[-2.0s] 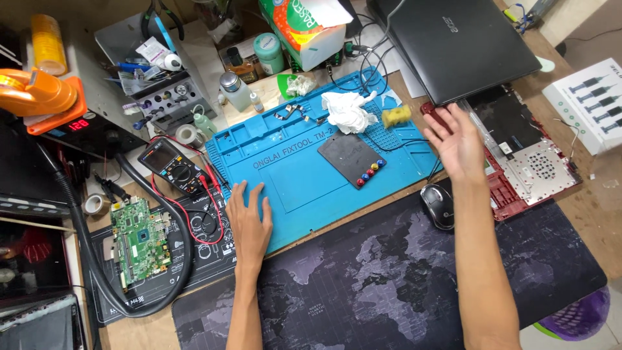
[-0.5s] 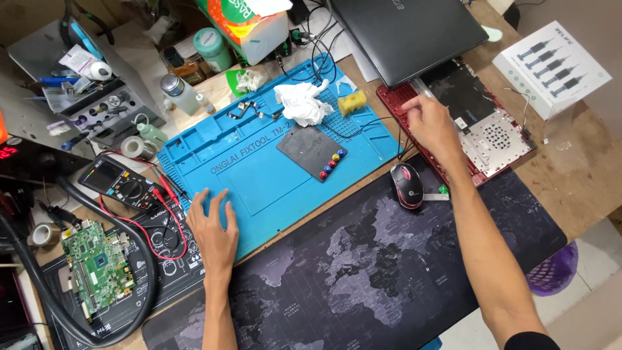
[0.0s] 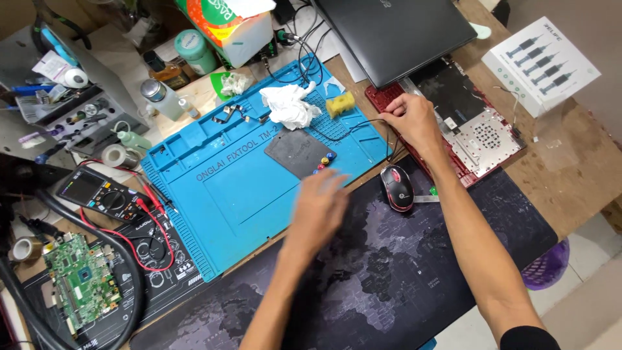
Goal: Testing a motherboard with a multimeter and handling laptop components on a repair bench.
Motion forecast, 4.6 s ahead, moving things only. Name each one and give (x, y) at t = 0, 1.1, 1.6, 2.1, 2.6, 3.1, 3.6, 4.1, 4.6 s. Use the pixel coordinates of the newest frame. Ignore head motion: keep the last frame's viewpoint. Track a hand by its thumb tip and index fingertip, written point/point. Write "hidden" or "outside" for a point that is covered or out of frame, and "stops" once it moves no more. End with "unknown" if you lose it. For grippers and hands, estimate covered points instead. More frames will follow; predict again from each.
red laptop palmrest case: (457, 122) (459, 135) (453, 148) (349, 165) (251, 230) (247, 236) (263, 241) (270, 196) (269, 195)
black plate with coloured terminals: (298, 153) (298, 153) (298, 153) (298, 153) (298, 153) (290, 161) (292, 143) (285, 148) (265, 179)
black wired mouse: (397, 188) (381, 193) stops
left hand: (344, 194)/(349, 179) (370, 118)/(383, 135) (390, 141)/(392, 132) (259, 193)/(260, 174) (181, 287)/(178, 269) (183, 291)/(182, 274) (194, 296)/(197, 279) (210, 248)/(209, 233) (210, 253)/(203, 242)
right hand: (383, 116)/(388, 111) (410, 162)/(417, 153) (421, 196)/(424, 185) (510, 153)/(509, 152) (316, 182)/(317, 150) (306, 186)/(317, 140) (315, 144)/(318, 133) (332, 155)/(320, 135) (319, 172)/(318, 147)

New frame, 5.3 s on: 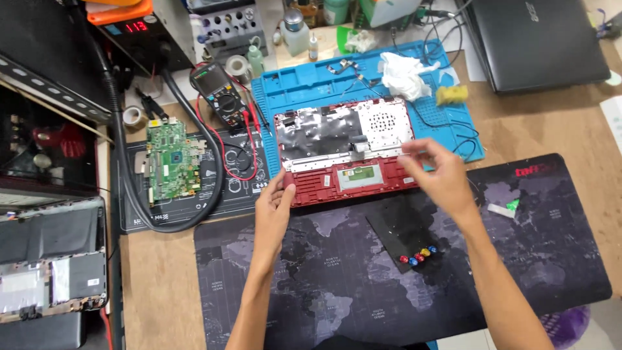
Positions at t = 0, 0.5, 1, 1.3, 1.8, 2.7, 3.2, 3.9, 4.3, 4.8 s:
black plate with coloured terminals: (400, 233) (400, 233) (382, 219) (368, 235) (330, 200) (288, 156) (288, 149) stops
crumpled white tissue: (405, 75) (405, 75) (405, 75) (405, 75) (405, 75) (393, 68) (433, 107) (450, 100) stops
left hand: (292, 187)/(282, 168) (313, 198)/(303, 173) (348, 212)/(350, 191) (356, 227)/(362, 220) (293, 200)/(293, 191) (254, 164)/(254, 159) stops
right hand: (399, 162)/(401, 147) (376, 237)/(403, 199) (369, 250)/(376, 212) (364, 260)/(359, 229) (377, 141)/(374, 134) (387, 72)/(392, 75) (440, 82)/(437, 87) (411, 73)/(412, 75) (386, 76)/(386, 76) (396, 70)/(390, 70)

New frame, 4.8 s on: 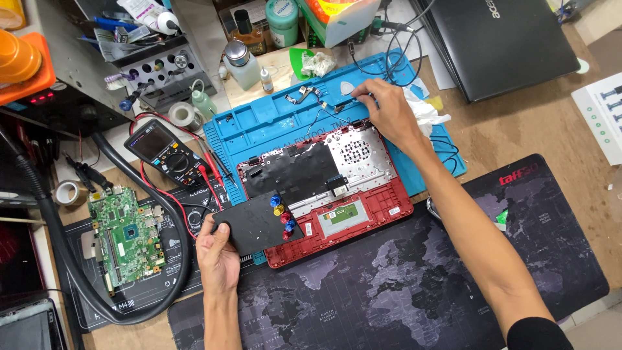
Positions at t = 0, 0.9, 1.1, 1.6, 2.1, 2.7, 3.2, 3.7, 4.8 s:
black plate with coloured terminals: (256, 223) (258, 223) (256, 224) (249, 211) (221, 241) (208, 266) (225, 253) (259, 268) (85, 252)
left hand: (226, 226)/(220, 218) (224, 224)/(223, 217) (224, 223)/(223, 214) (218, 214)/(214, 205) (204, 212)/(222, 205) (211, 208)/(233, 227) (197, 217)/(226, 226) (233, 222)/(231, 236) (88, 267)/(89, 255)
right hand: (360, 96)/(354, 96) (371, 97)/(374, 96) (379, 99)/(372, 100) (383, 123)/(377, 117) (332, 242)/(335, 241) (329, 243)/(334, 242) (329, 242)/(334, 241) (300, 278)/(300, 240) (176, 322)/(156, 286)

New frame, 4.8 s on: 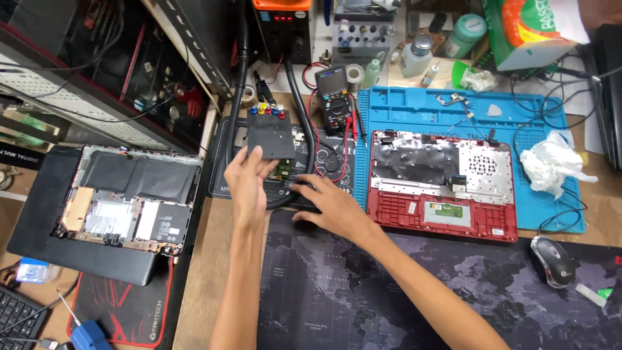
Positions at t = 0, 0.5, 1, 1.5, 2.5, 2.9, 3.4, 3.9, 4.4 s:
black plate with coloured terminals: (271, 133) (283, 96) (282, 92) (293, 91) stops
green motherboard: (282, 167) (282, 167) (282, 167) (282, 167) (267, 141) (268, 144) (273, 151) (272, 151) (275, 161)
left hand: (260, 147)/(256, 141) (271, 102)/(268, 99) (270, 100)/(268, 95) (272, 99)/(277, 97) (273, 103)/(274, 97) (272, 103)/(273, 96) (271, 99)/(272, 96) (268, 95)/(263, 89) (290, 120)/(271, 105)
right hand: (293, 220)/(290, 187) (295, 198)/(296, 183) (296, 195)/(296, 182) (293, 198)/(298, 189) (237, 185)/(274, 142) (258, 178)/(272, 149) (283, 189)/(291, 158) (282, 169)/(284, 146) (313, 188)/(313, 173)

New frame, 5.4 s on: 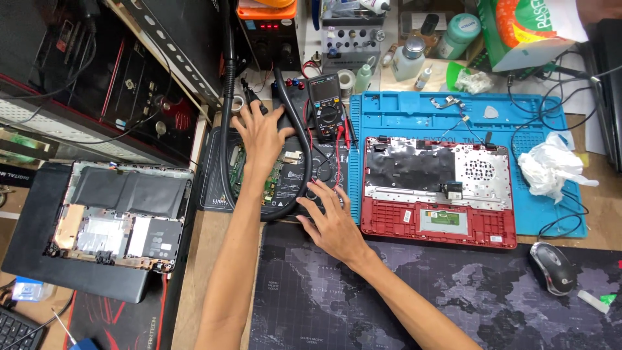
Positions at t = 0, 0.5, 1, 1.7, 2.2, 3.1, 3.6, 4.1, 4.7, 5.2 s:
red laptop palmrest case: (437, 192) (437, 192) (437, 192) (437, 193) (428, 209) stops
black precision screwdriver: hidden hidden hidden hidden hidden hidden hidden hidden (328, 50) (401, 112)
left hand: (291, 130)/(281, 108) (285, 124)/(277, 101) (327, 156)/(315, 167) (379, 222)/(374, 199) (371, 233)/(370, 213) (382, 167)/(373, 140) (371, 163)/(362, 145) (343, 161)/(358, 150) (338, 169)/(353, 160) (340, 166)/(359, 153)
right hand: (297, 216)/(299, 200) (299, 216)/(300, 203) (333, 229)/(341, 233) (492, 207)/(506, 200) (477, 222)/(488, 223) (462, 224)/(481, 218) (461, 225)/(480, 218) (417, 188)/(410, 179) (335, 88)/(323, 54) (408, 98)/(427, 72)

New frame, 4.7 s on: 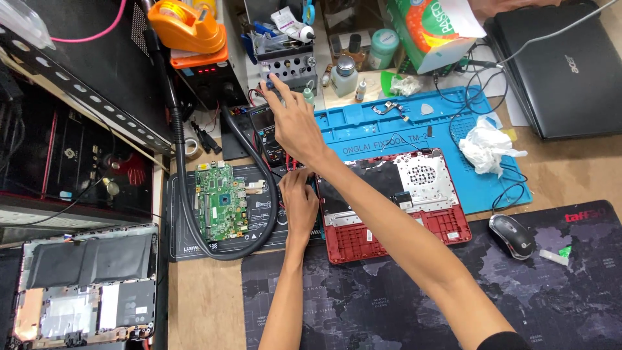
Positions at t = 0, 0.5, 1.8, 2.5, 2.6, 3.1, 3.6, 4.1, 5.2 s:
black precision screwdriver: (265, 80) (338, 125) (417, 123) (458, 107) (458, 107) (455, 107) (415, 125) (348, 152) (333, 148)
left hand: (302, 186)/(314, 175) (303, 184)/(318, 168) (331, 165)/(328, 167) (330, 163)/(329, 165) (330, 162)/(327, 164) (324, 160)/(322, 164) (310, 174)/(316, 170) (318, 180)/(320, 164) (321, 181)/(322, 168)
right hand: (281, 113)/(262, 85) (342, 112)/(350, 87) (422, 114)/(451, 95) (469, 95)/(502, 86) (470, 94)/(505, 86) (466, 93)/(500, 83) (418, 114)/(450, 92) (351, 145)/(366, 130) (326, 141)/(338, 130)

